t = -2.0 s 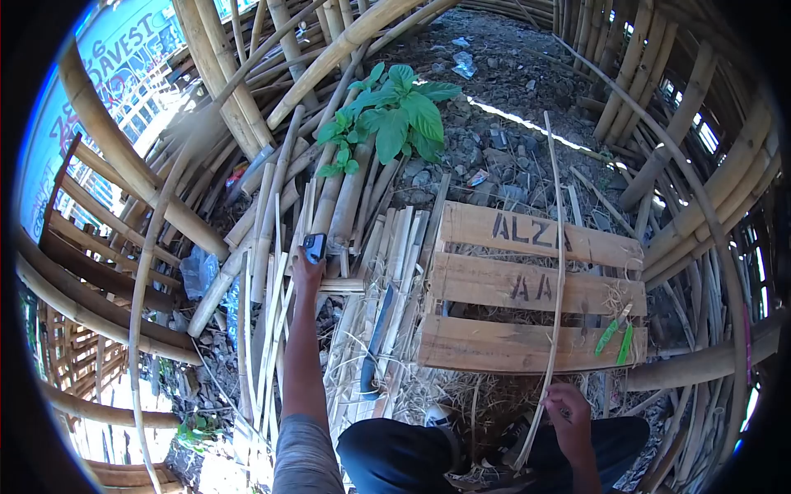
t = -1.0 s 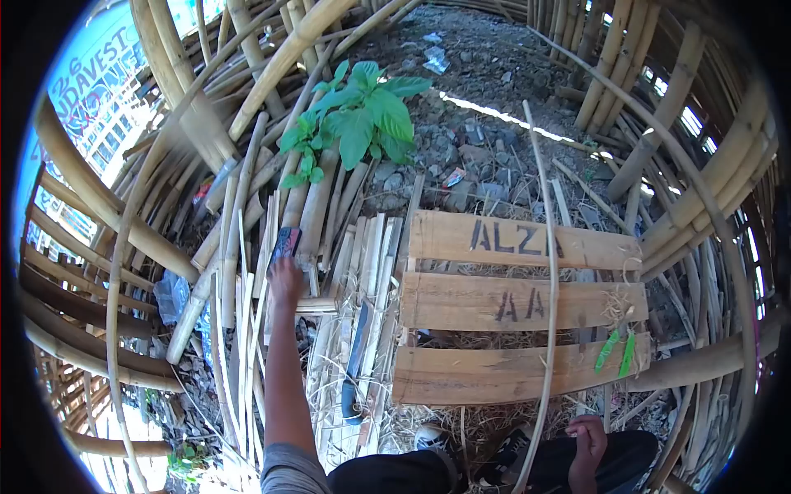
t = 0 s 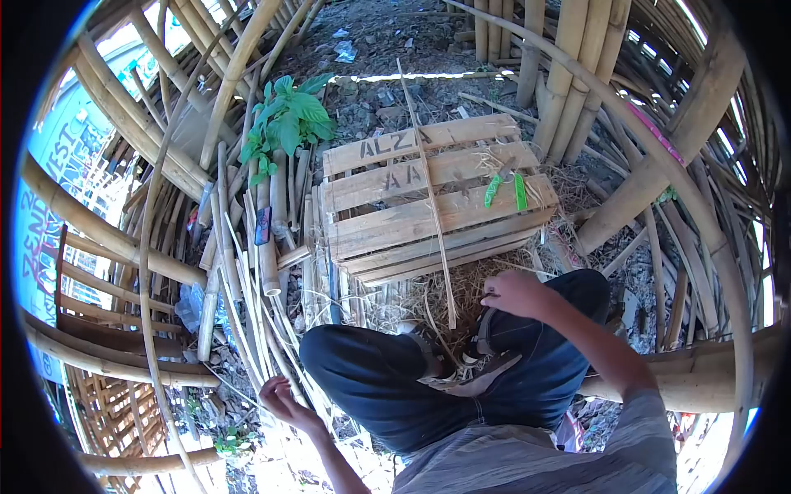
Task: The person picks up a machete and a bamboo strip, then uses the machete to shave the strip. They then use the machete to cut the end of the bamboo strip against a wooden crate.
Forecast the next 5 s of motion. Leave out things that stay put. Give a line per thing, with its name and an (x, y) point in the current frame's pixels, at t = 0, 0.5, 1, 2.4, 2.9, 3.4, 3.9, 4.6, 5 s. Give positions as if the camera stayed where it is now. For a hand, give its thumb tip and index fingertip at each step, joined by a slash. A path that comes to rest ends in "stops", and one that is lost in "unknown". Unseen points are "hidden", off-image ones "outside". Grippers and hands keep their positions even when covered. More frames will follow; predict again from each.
machete with black handle: (334, 285) (334, 285) (334, 285) (307, 283) (275, 208) (427, 211) (419, 221) (478, 217) (451, 155)
long thin bamboo strip: (430, 191) (430, 191) (430, 191) (430, 191) (430, 191) (430, 191) (430, 191) (430, 191) (406, 187)
left hand: (279, 386)/(278, 380) (402, 304)/(408, 297) (248, 344)/(253, 326) (317, 318)/(306, 319) (302, 271)/(298, 266) (457, 293)/(451, 291) (433, 298)/(442, 291) (432, 301)/(438, 294) (421, 312)/(424, 301)
right hand: (484, 303)/(493, 294) (490, 248)/(488, 252) (385, 316)/(386, 313) (424, 333)/(427, 326) (427, 369)/(434, 361) (464, 334)/(470, 313) (428, 340)/(434, 316) (461, 258)/(473, 266) (456, 209)/(466, 220)

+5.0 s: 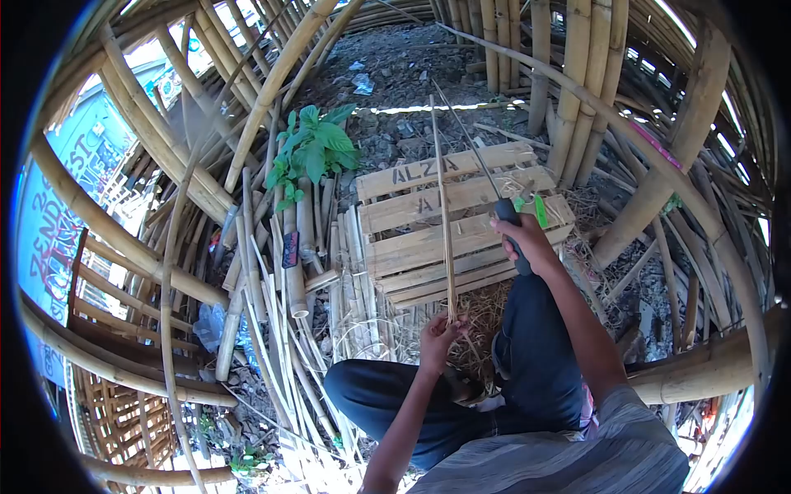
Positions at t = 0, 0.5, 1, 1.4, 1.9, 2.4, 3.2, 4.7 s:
machete with black handle: (486, 177) (491, 167) (482, 201) (476, 210) (479, 221) stops
long thin bamboo strip: (444, 207) (444, 209) (451, 193) (442, 201) (443, 205) (440, 211) stops
left hand: (458, 323)/(459, 314) (428, 327)/(425, 319) (447, 296)/(445, 283) (440, 307)/(438, 287) (447, 310)/(445, 287) (452, 313)/(444, 289) (455, 313)/(443, 288) (429, 282)/(428, 273)
right hand: (493, 223)/(501, 233) (512, 235)/(518, 231) (490, 251)/(508, 249) (479, 250)/(493, 242) outside outside (395, 459)/(393, 454) (483, 258)/(496, 242)

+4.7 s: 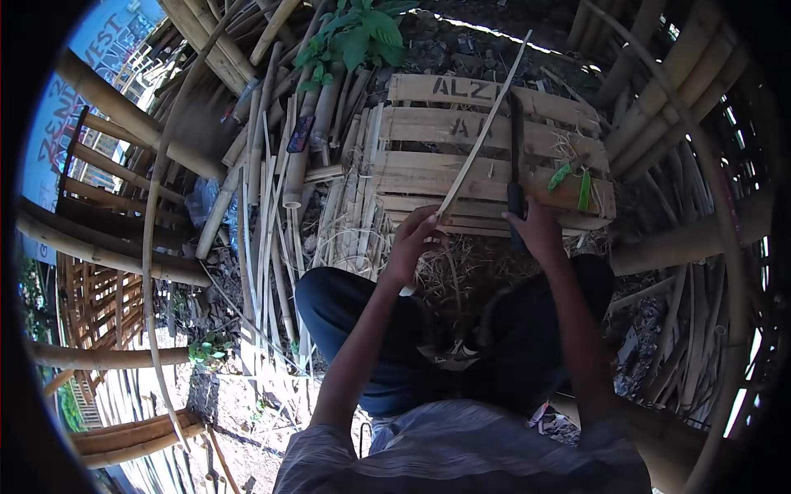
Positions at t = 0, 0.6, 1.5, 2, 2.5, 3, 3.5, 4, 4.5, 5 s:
machete with black handle: (515, 167) (527, 165) (519, 175) (475, 170) (476, 170) (453, 188) (452, 186) (465, 169) (487, 142) (458, 143)
long thin bamboo strip: (477, 146) (496, 148) (495, 139) (499, 120) (502, 116) (507, 114) (508, 112) (515, 109) (534, 98) (532, 114)
left hand: (435, 220)/(438, 208) (463, 276)/(474, 267) (455, 259)/(467, 257) (460, 209)/(466, 208) (451, 200)/(453, 198) (457, 199)/(462, 194) (460, 205)/(466, 201) (480, 202)/(473, 187) (493, 171)/(497, 161) (460, 185)/(468, 171)
right hand: (505, 214)/(527, 202) (524, 219)/(533, 220) (519, 225)/(525, 226) (504, 241)/(517, 235) (507, 244)/(519, 238) (498, 259)/(511, 245) (497, 256)/(513, 240) (504, 247)/(519, 239) (519, 248)/(524, 251) (503, 272)/(516, 268)

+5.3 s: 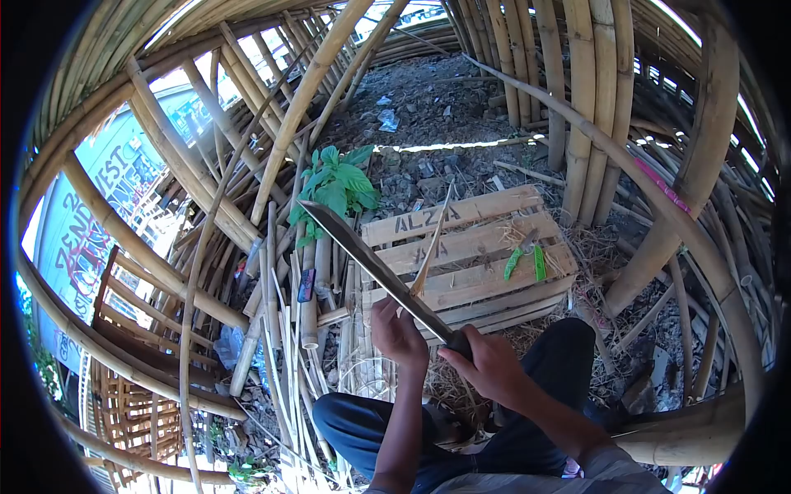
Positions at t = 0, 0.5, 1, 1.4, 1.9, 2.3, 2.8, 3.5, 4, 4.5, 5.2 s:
machete with black handle: (389, 282) (369, 297) (368, 299) (367, 300) (378, 287) (382, 289) (406, 212) (419, 168) (427, 162) (438, 180) (421, 249)
long thin bamboo strip: (434, 242) (429, 247) (429, 246) (429, 248) (430, 249) (430, 249) (413, 224) (422, 186) (431, 188) (435, 195) (434, 231)
left hand: (404, 310)/(399, 299) (394, 312)/(392, 310) (398, 317)/(393, 311) (397, 312)/(393, 306) (399, 322)/(397, 318) (400, 322)/(396, 315) (404, 237)/(394, 227) (418, 193)/(412, 188) (428, 196)/(421, 193) (435, 201)/(426, 197) (429, 280)/(420, 272)
right hand: (443, 356)/(466, 348) (432, 375)/(454, 360) unknown

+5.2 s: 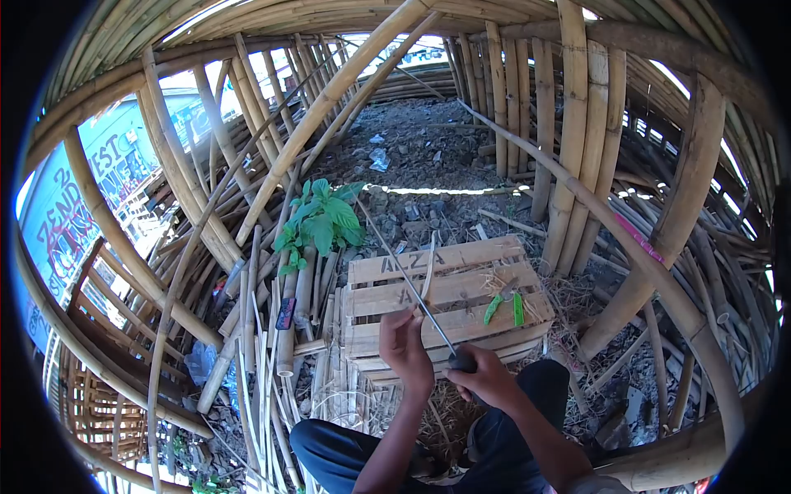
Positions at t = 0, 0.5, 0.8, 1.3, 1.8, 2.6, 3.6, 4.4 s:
machete with black handle: (414, 290) (402, 354) (407, 360) (406, 357) (416, 334) (544, 279) (505, 293) (508, 166)
long thin bamboo strip: (429, 274) (427, 278) (427, 274) (429, 269) (432, 275) (294, 276) (214, 318) (335, 195)
left hand: (420, 319)/(413, 311) (402, 371)/(404, 368) (406, 379)/(411, 373) (413, 371)/(416, 365) (423, 342)/(424, 326) (132, 313)/(135, 296) unknown
right hand: (447, 372)/(454, 368) (440, 394)/(453, 376) (447, 396)/(456, 379) (443, 398)/(455, 386) (440, 391)/(449, 384) (521, 345)/(524, 347) (501, 350)/(504, 352) (528, 241)/(533, 237)

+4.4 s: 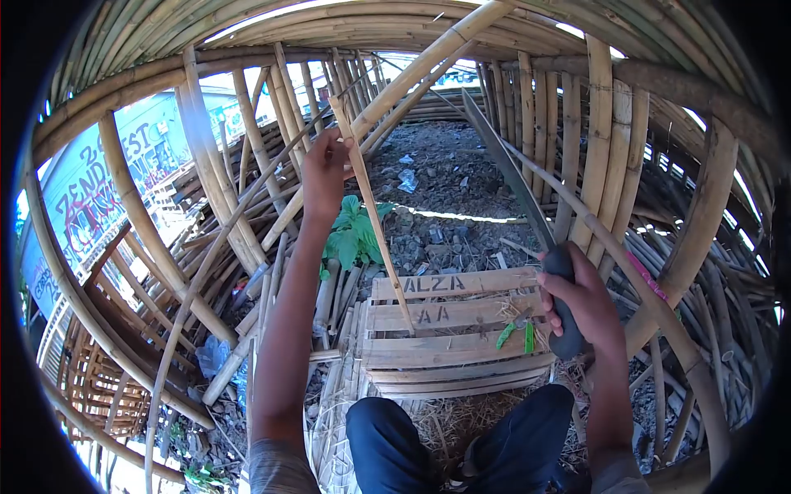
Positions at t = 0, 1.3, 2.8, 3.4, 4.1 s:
machete with black handle: (529, 210) (354, 132) (373, 133) (339, 123) (358, 136)
left hand: (350, 140)/(348, 137) (353, 143)/(353, 140) (394, 52)/(408, 65) (389, 32)/(410, 42) (376, 27)/(408, 32)
right hand: (540, 276)/(545, 273) (351, 169)/(382, 181) (400, 201)/(424, 151) (363, 186)/(375, 113) (405, 198)/(400, 131)

